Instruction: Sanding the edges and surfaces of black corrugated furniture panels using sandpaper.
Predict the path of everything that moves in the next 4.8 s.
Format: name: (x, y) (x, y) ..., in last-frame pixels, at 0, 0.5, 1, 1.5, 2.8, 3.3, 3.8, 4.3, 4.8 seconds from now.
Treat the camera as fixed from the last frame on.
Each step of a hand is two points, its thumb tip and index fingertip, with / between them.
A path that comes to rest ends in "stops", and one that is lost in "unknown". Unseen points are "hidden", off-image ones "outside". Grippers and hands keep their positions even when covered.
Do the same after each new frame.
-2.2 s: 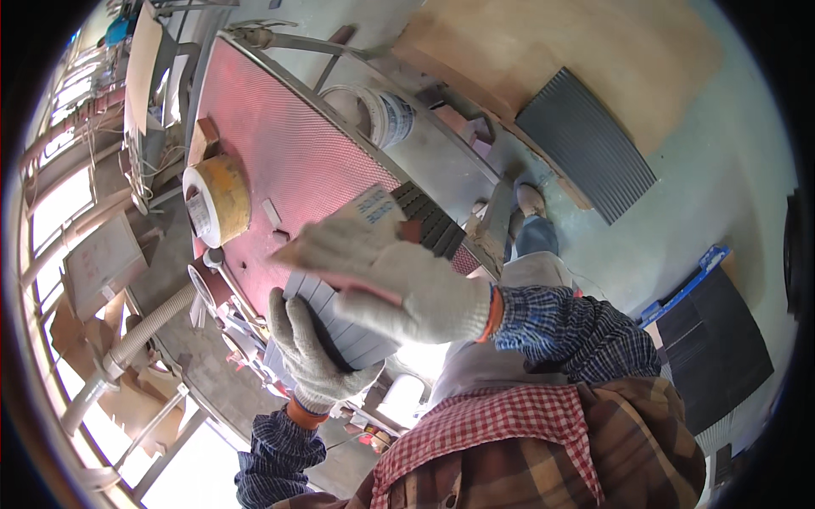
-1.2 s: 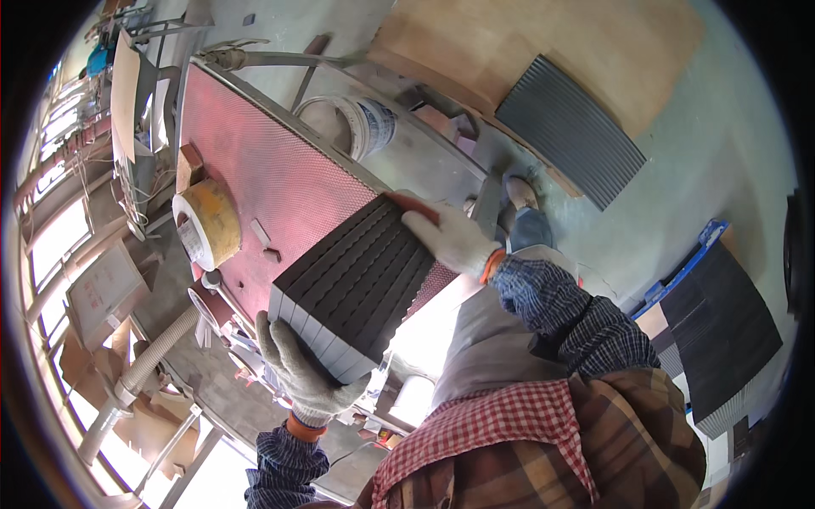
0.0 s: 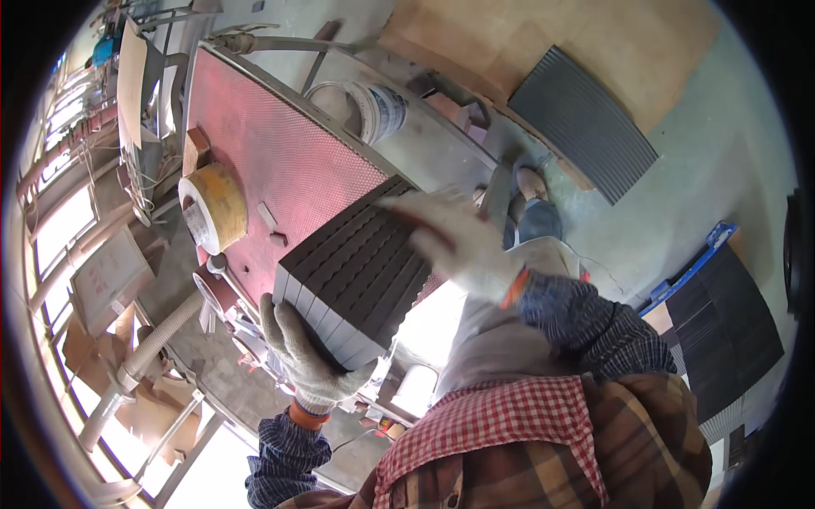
stack of black furniture panels: (350, 282) (339, 261) (338, 281) (352, 278) (348, 278) (350, 279) (351, 281) (337, 312) (336, 322)
folded sandpaper sheet: (427, 219) (391, 264) (408, 233) (464, 209) (438, 222) (409, 181) (412, 190) (344, 223) (304, 247)
left hand: (373, 355)/(277, 304) (374, 357)/(279, 304) (372, 359)/(276, 304) (369, 358)/(277, 305) (368, 356)/(275, 305) (372, 361)/(275, 307) (373, 357)/(278, 305) (382, 350)/(287, 300) (386, 346)/(292, 292)
right hand: (396, 256)/(367, 219) (395, 346)/(350, 314) (417, 306)/(377, 276) (448, 235)/(435, 204) (425, 280)/(398, 242) (404, 205)/(389, 180) (412, 220)/(392, 186) (362, 281)/(315, 234) (330, 337)/(269, 264)

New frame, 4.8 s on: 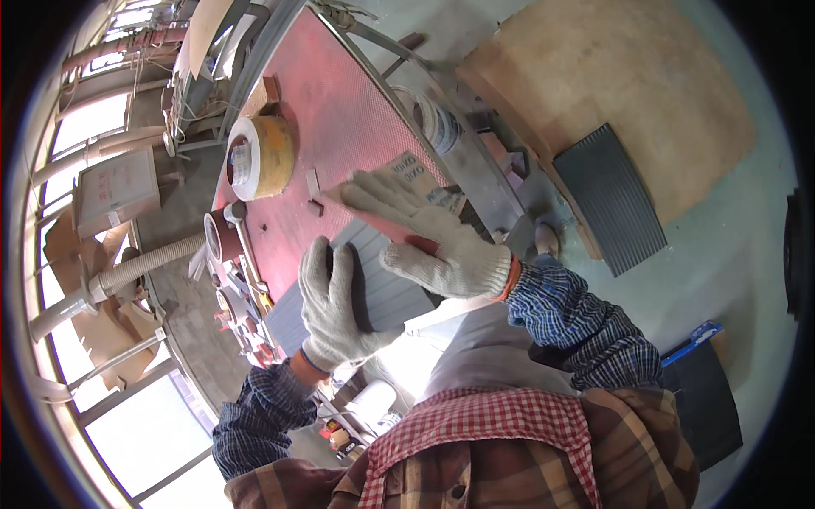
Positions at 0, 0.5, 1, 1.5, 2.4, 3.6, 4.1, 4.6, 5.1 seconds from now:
stack of black furniture panels: (369, 290) (377, 271) (385, 265) (398, 258) (386, 272) (325, 309) (327, 302) (342, 295) (401, 267)
folded sandpaper sheet: (397, 204) (479, 244) (491, 235) (488, 237) (453, 204) (416, 215) (419, 198) (377, 209) (464, 190)
left hand: (402, 328)/(343, 247) (400, 323)/(341, 244) (398, 330)/(341, 251) (398, 335)/(332, 252) (402, 335)/(343, 256) (417, 313)/(363, 235) (419, 311)/(364, 231) (408, 314)/(357, 238) (401, 329)/(347, 254)
right hand: (389, 288)/(356, 207) (464, 267)/(445, 225) (466, 244)/(454, 210) (465, 267)/(461, 222) (431, 221)/(425, 188) (411, 244)/(398, 192) (423, 238)/(409, 199) (378, 258)/(349, 205) (447, 198)/(442, 200)

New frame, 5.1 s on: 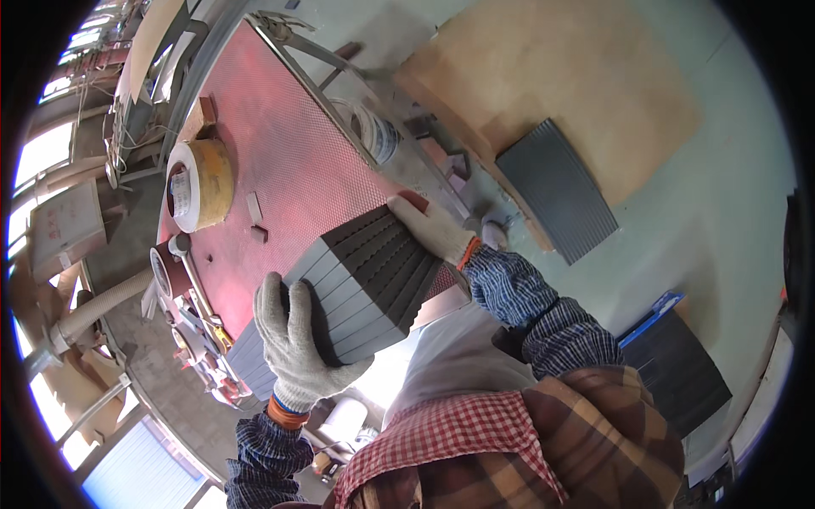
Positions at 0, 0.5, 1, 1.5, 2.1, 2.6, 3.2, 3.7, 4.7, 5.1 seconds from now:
stack of black furniture panels: (357, 290) (356, 289) (351, 291) (352, 287) (338, 290) (324, 296) (350, 284) (316, 311) (281, 337) (306, 321)
folded sandpaper sheet: (411, 201) (414, 186) (417, 201) (456, 248) (432, 217) (398, 161) (432, 135) (412, 149) (269, 343) (260, 328)
left hand: (366, 352)/(299, 284) (367, 358)/(295, 288) (367, 356)/(295, 287) (366, 353)/(293, 282) (366, 341)/(305, 273) (270, 346)/(236, 321) (295, 340)/(298, 320) (278, 376)/(228, 334) (297, 395)/(228, 337) (305, 374)/(252, 318)
right hand: (394, 212)/(389, 213) (418, 204)/(407, 208) (410, 213)/(402, 205) (427, 275)/(404, 229) (425, 232)/(429, 232) (414, 184)/(405, 174) (456, 185)/(444, 152) (435, 197)/(431, 146) (278, 361)/(250, 345) (271, 346)/(239, 330)

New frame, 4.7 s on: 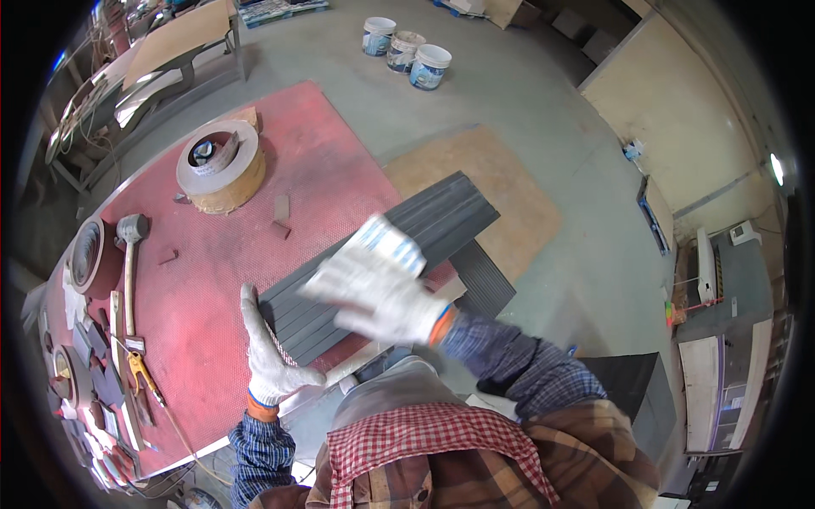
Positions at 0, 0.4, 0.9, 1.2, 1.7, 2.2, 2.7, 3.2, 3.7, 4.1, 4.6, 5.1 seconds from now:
stack of black furniture panels: (363, 270) (380, 267) (355, 282) (379, 269) (370, 270) (353, 276) (383, 251) (369, 265) (361, 266) (366, 262) (364, 268) (356, 273)
folded sandpaper sheet: (376, 252) (351, 250) (407, 235) (343, 268) (356, 287) (374, 277) (365, 283) (484, 237) (510, 225) (517, 211) (504, 218) (393, 254)
left hand: (330, 385)/(243, 294) (332, 364)/(258, 301) (336, 352)/(262, 294) (334, 353)/(266, 294) (333, 351)/(260, 290) (332, 350)/(261, 289) (324, 356)/(257, 293) (324, 358)/(246, 296) (320, 356)/(241, 297) (318, 355)/(239, 299) (321, 355)/(245, 298) (329, 350)/(253, 290)
right hand: (348, 302)/(326, 270) (318, 303)/(298, 265) (359, 275)/(340, 234) (330, 333)/(292, 298) (364, 354)/(326, 327) (377, 339)/(337, 318) (352, 354)/(317, 324) (441, 261)/(436, 226) (459, 239)/(455, 207) (475, 226)/(471, 197) (462, 243)/(449, 213) (388, 318)/(355, 297)

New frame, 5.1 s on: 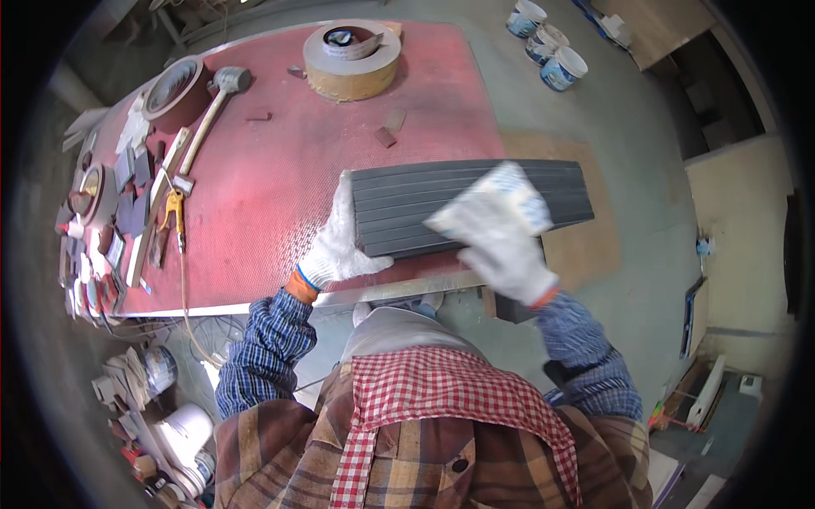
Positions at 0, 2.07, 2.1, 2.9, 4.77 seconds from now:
stack of black furniture panels: (452, 204) (482, 196) (483, 198) (481, 200) (485, 243)
folded sandpaper sheet: (499, 201) (452, 151) (473, 149) (577, 174) (554, 201)
left hand: (387, 264)/(344, 173) (365, 263)/(319, 179) (367, 264)/(321, 177) (289, 226)/(303, 196) (324, 228)/(315, 209)
right hand: (464, 258)/(447, 222) (383, 190)/(380, 164) (409, 182)/(407, 158) (584, 180)/(565, 161) (562, 206)/(545, 199)

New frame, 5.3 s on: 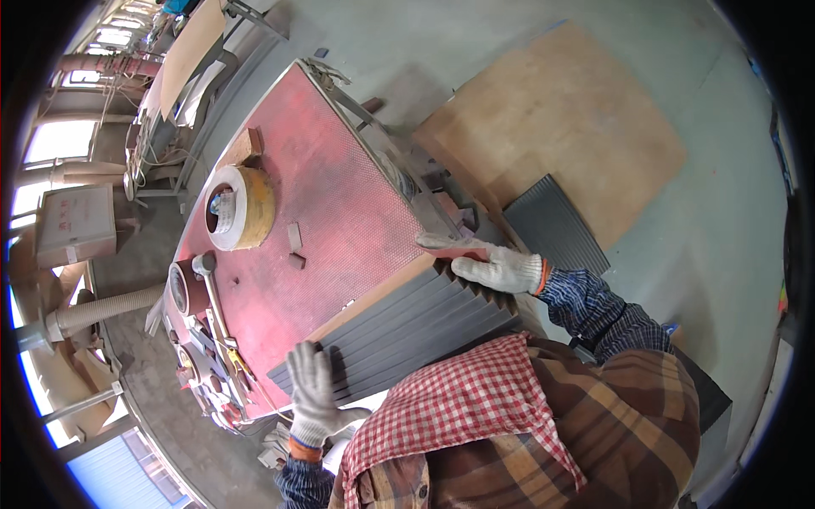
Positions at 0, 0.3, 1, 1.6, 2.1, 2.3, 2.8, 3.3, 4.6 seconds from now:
stack of black furniture panels: (395, 328) (396, 328) (423, 324) (422, 337) (402, 339) (417, 334) (412, 310) stops
folded sandpaper sheet: (455, 251) (453, 251) (474, 250) (469, 241) (477, 259) (493, 256) (491, 248) (477, 237) (464, 236)
left hand: (371, 410)/(311, 350) (393, 391)/(342, 335) (420, 389)/(375, 332) (423, 405)/(376, 349) (423, 397)/(377, 343) (420, 389)/(377, 334) (404, 363)/(353, 300) (408, 371)/(357, 307) (412, 369)/(361, 308)
right hand: (450, 268)/(430, 257) (446, 270)/(419, 250) (463, 266)/(444, 247) (442, 270)/(422, 243) (477, 306)/(442, 280) (498, 305)/(460, 282) (483, 270)/(459, 255) (462, 256)/(439, 239) (444, 245)/(428, 236)

